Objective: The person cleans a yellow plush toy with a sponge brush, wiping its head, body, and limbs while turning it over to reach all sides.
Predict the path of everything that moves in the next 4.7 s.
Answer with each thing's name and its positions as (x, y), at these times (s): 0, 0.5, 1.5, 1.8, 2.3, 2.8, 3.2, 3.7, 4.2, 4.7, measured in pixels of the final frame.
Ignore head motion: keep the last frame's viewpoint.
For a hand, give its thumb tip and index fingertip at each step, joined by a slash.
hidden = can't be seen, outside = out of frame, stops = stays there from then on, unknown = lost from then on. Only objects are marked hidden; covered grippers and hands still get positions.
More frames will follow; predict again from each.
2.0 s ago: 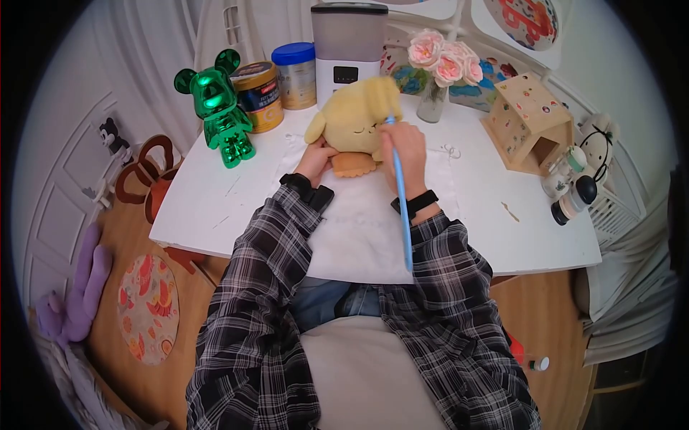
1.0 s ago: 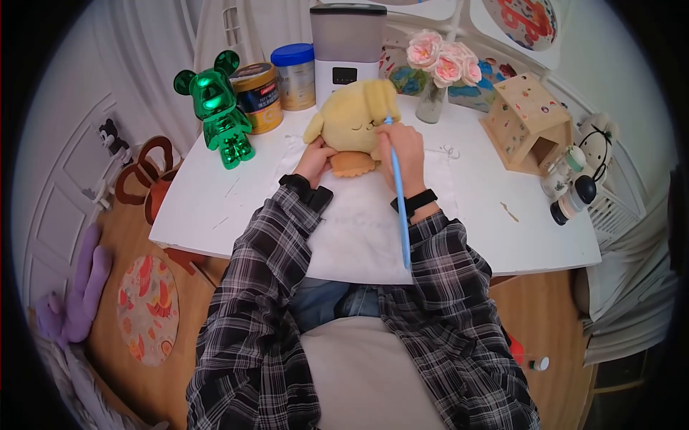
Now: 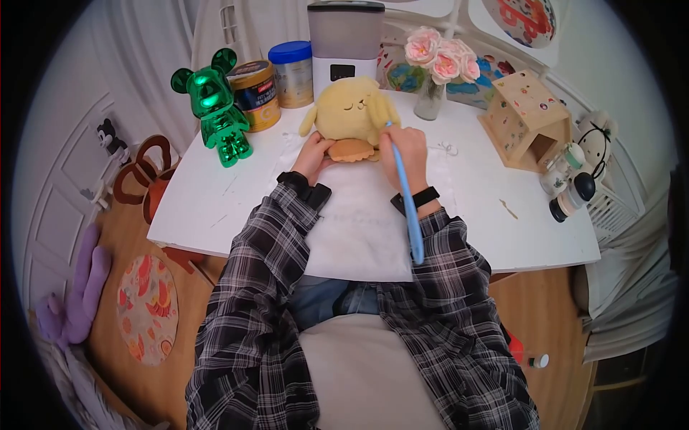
yellow plush dog toy: (348, 117) (348, 117) (357, 119) (347, 117) (355, 121) (358, 127) (360, 132) (360, 127) stops
sponge brush with blue handle: (399, 166) (418, 163) (367, 181) (369, 168) (436, 149) (398, 122) (459, 139) (474, 159) (461, 159) (460, 159)
left hand: (334, 139)/(337, 133) (334, 139)/(337, 133) (339, 138)/(342, 131) (337, 137)/(340, 132) (342, 140)/(343, 134) (348, 149)/(346, 135) (346, 154)/(345, 141) (337, 150)/(342, 144) stops
right hand: (384, 139)/(384, 139) (390, 135)/(387, 148) (345, 166)/(337, 160) (350, 153)/(345, 143) (412, 116)/(400, 121) (379, 108)/(374, 105) (456, 127)/(447, 123) (455, 132)/(446, 130) (437, 137)/(431, 134) (439, 137)/(434, 134)

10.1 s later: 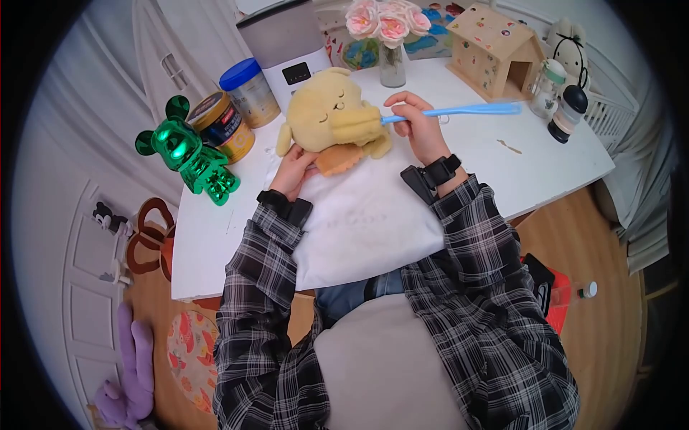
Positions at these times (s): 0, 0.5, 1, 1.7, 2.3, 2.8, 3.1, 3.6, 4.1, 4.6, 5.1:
sponge brush with blue handle: (423, 114) (417, 115) (421, 115) (406, 117) (416, 113) (412, 115) (418, 113) (420, 112) (428, 113) (408, 116) (405, 118)
right hand: (392, 107)/(384, 110) (394, 103)/(384, 109) (401, 101)/(390, 105) (387, 104)/(378, 111) (399, 101)/(391, 101) (393, 103)/(386, 102) (406, 97)/(396, 98) (404, 98)/(395, 97) (407, 95)/(399, 92) (391, 103)/(382, 103) (387, 105)/(380, 108)

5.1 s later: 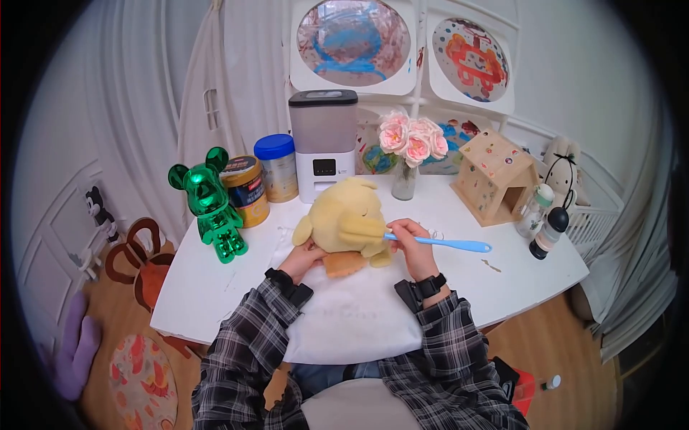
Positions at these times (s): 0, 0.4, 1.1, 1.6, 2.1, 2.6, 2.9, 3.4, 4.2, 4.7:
sponge brush with blue handle: (411, 239) (428, 237) (417, 239) (416, 239) (415, 237) (423, 231) (430, 238) (412, 239) (432, 242) (424, 244)
right hand: (400, 225)/(394, 226) (418, 221)/(411, 219) (403, 226)/(396, 227) (403, 224)/(394, 223) (408, 221)/(400, 222) (419, 219)/(411, 214) (420, 224)/(416, 216) (405, 226)/(396, 217) (418, 230)/(411, 225) (410, 225)/(405, 215)

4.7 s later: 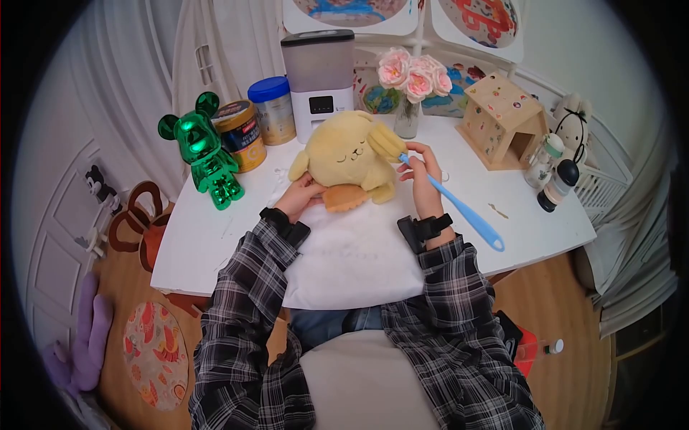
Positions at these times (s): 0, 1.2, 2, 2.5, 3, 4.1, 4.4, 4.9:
sponge brush with blue handle: (427, 178) (426, 182) (436, 185) (429, 186) (389, 195) (361, 210) (400, 195) (387, 169)
right hand: (413, 158)/(407, 148) (413, 164)/(408, 159) (416, 160)/(408, 166) (409, 164)/(404, 164) (377, 179)/(369, 174) (345, 203)/(344, 204) (382, 175)/(376, 201) (395, 152)/(379, 158)

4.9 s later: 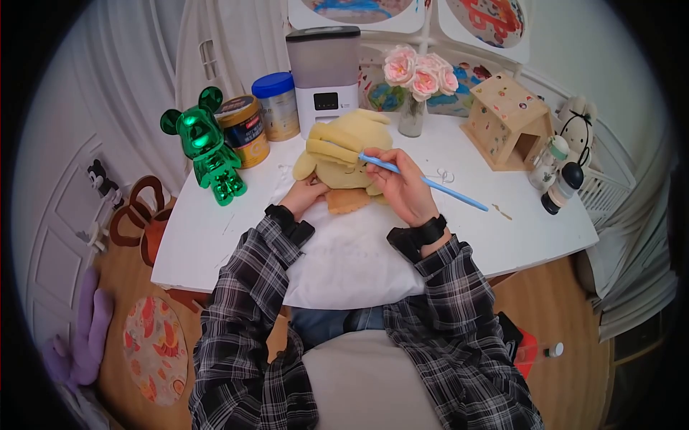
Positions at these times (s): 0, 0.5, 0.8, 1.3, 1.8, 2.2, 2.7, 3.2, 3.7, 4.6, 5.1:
sponge brush with blue handle: (392, 168) (399, 170) (406, 173) (406, 172) (413, 165) (424, 157) (418, 179) (414, 180) (430, 182) (429, 188) (437, 183)
right hand: (401, 151)/(384, 157) (400, 157)/(391, 155) (406, 163)/(400, 159) (402, 161)/(395, 153) (418, 154)/(415, 143) (443, 148)/(425, 140) (417, 165)/(406, 164) (405, 169)/(396, 169) (420, 169)/(410, 172) (419, 166)/(414, 153) (415, 153)/(411, 143)

